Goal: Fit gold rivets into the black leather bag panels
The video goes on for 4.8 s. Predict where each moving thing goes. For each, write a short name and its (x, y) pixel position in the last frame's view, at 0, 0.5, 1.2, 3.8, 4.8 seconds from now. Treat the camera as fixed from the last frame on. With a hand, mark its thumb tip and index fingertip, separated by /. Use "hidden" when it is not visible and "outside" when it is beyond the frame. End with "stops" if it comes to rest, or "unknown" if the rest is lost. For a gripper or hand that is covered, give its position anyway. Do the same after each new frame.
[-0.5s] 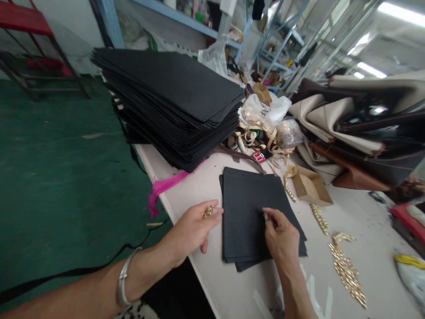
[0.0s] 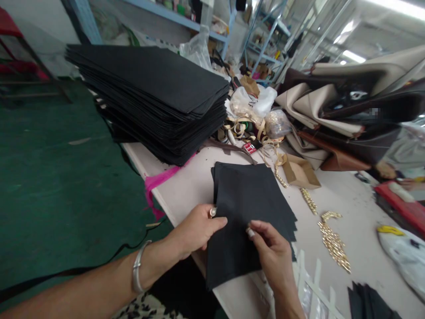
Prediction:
black leather panel: (244, 222) (244, 239) (243, 247) outside (279, 308)
handful of gold rivets: (205, 211) (211, 222) (212, 229) hidden hidden
gold rivet cap: hidden hidden hidden (355, 268) outside
gold rivet post: (248, 229) (244, 231) (243, 238) hidden hidden
right hand: (250, 230)/(249, 225) (246, 233)/(248, 226) (247, 241)/(250, 231) (362, 260)/(355, 256) outside

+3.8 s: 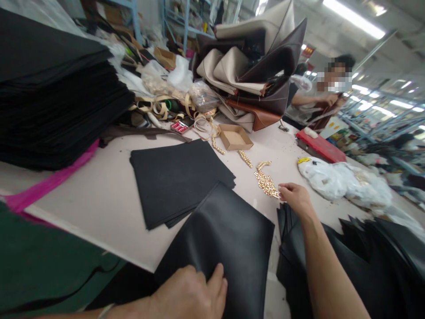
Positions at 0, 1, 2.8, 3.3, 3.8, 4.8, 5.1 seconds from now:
black leather panel: (218, 257) (218, 251) (340, 256) (329, 265) (357, 264) (328, 263) (328, 263)
handful of gold rivets: hidden hidden (188, 301) (196, 301) (203, 301) (170, 282) (159, 275)
gold rivet cap: (279, 196) (221, 266) (312, 220) (319, 238) (330, 236) (331, 245) (331, 245)
left hand: (213, 298)/(228, 284) (195, 301)/(216, 280) (211, 312)/(219, 296) unknown
right hand: (281, 188)/(278, 188) (222, 266)/(217, 271) (408, 275)/(392, 266) (390, 305)/(382, 305) (406, 305)/outside (209, 310)/(190, 297) (204, 248)/(197, 246)

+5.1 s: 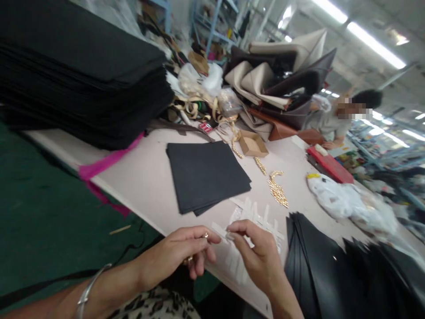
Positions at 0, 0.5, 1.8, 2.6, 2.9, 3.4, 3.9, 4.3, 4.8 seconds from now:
black leather panel: (206, 175) (204, 176) (205, 189) (237, 216) (229, 231) (223, 229) (225, 232) (230, 233) (231, 228)
handful of gold rivets: (198, 248) (142, 194) hidden hidden hidden hidden hidden hidden hidden
gold rivet cap: hidden hidden hidden hidden hidden hidden hidden (276, 202) (234, 241)
gold rivet post: (228, 232) (203, 175) (199, 181) hidden hidden hidden hidden hidden hidden
left hand: (211, 240)/(218, 248) (159, 191)/(161, 182) unknown
right hand: (233, 234)/(227, 231) (205, 175)/(203, 176) (196, 180)/(199, 181) unknown

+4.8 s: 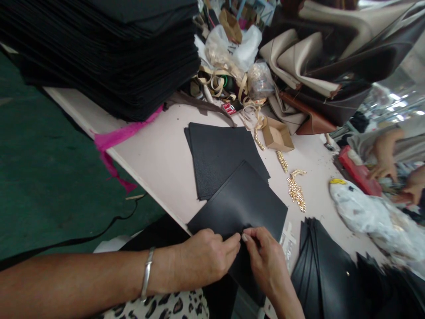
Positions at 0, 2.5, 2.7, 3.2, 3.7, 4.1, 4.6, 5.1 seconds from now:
black leather panel: (242, 222) (342, 280) stops
handful of gold rivets: hidden (240, 254) (234, 254) (230, 248) (226, 242) (217, 241) (204, 241) (191, 240)
gold rivet cap: (242, 235) (351, 273) stops
left hand: (229, 259)/(241, 245) (246, 263)/(255, 234) (235, 263)/(251, 225) (219, 255)/(239, 210) (218, 251)/(243, 216) (217, 245)/(239, 217) (210, 241)/(237, 230) (206, 235)/(231, 232)
right hand: (248, 235)/(244, 238) (305, 303)/(304, 282) (252, 268)/(247, 248) (236, 258)/(223, 245) (230, 249)/(223, 245) (226, 247)/(223, 251) (220, 239)/(215, 240) (215, 229)/(212, 230)

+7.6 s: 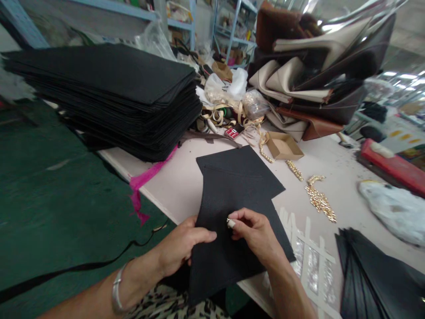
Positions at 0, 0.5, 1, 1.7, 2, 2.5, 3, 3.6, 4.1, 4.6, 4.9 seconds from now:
black leather panel: (232, 232) (271, 193) (278, 249) (277, 249) (276, 249) (272, 246) (270, 242) (267, 240) (271, 247) (304, 269) outside
handful of gold rivets: hidden hidden hidden hidden hidden hidden hidden hidden hidden (253, 277) (259, 256)
gold rivet cap: hidden hidden hidden hidden hidden (279, 255) (272, 255) (276, 254) (278, 254) (328, 299) (399, 274)
right hand: (227, 220)/(228, 221) (261, 210)/(264, 206) (342, 247)/(331, 237) (312, 207)/(318, 203) (323, 210)/(321, 207) (282, 260)/(276, 260) (278, 257)/(274, 261) (278, 255)/(277, 257) (284, 213)/(290, 199) (327, 225)/(322, 220) outside

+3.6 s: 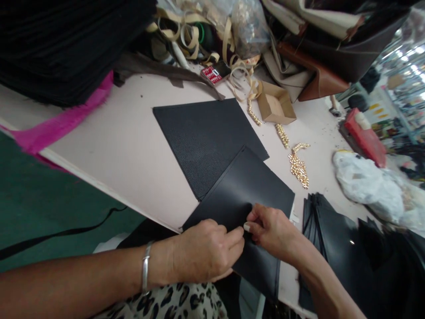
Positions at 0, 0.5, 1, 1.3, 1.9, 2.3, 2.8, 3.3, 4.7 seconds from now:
black leather panel: (242, 213) (246, 218) (282, 254) (365, 255) (361, 273) (379, 293) stops
black leather panel: (205, 137) (205, 137) (205, 137) (205, 137) (205, 137) (205, 137) (205, 137) (205, 137) (184, 198)
handful of gold rivets: hidden hidden (221, 255) (231, 236) (231, 254) (229, 243) (211, 225) hidden hidden
gold rivet cap: (249, 233) (252, 230) (307, 299) (358, 241) (376, 263) (393, 283) hidden hidden hidden
gold rivet post: hidden hidden hidden hidden hidden hidden hidden (228, 138) (202, 185)
right hand: (251, 225)/(250, 227) (264, 184)/(272, 168) (309, 201)/(302, 193) outside (325, 252)/(340, 240) (284, 245)/(282, 225) (223, 231)/(214, 227) (225, 138)/(228, 136) (199, 187)/(201, 184)

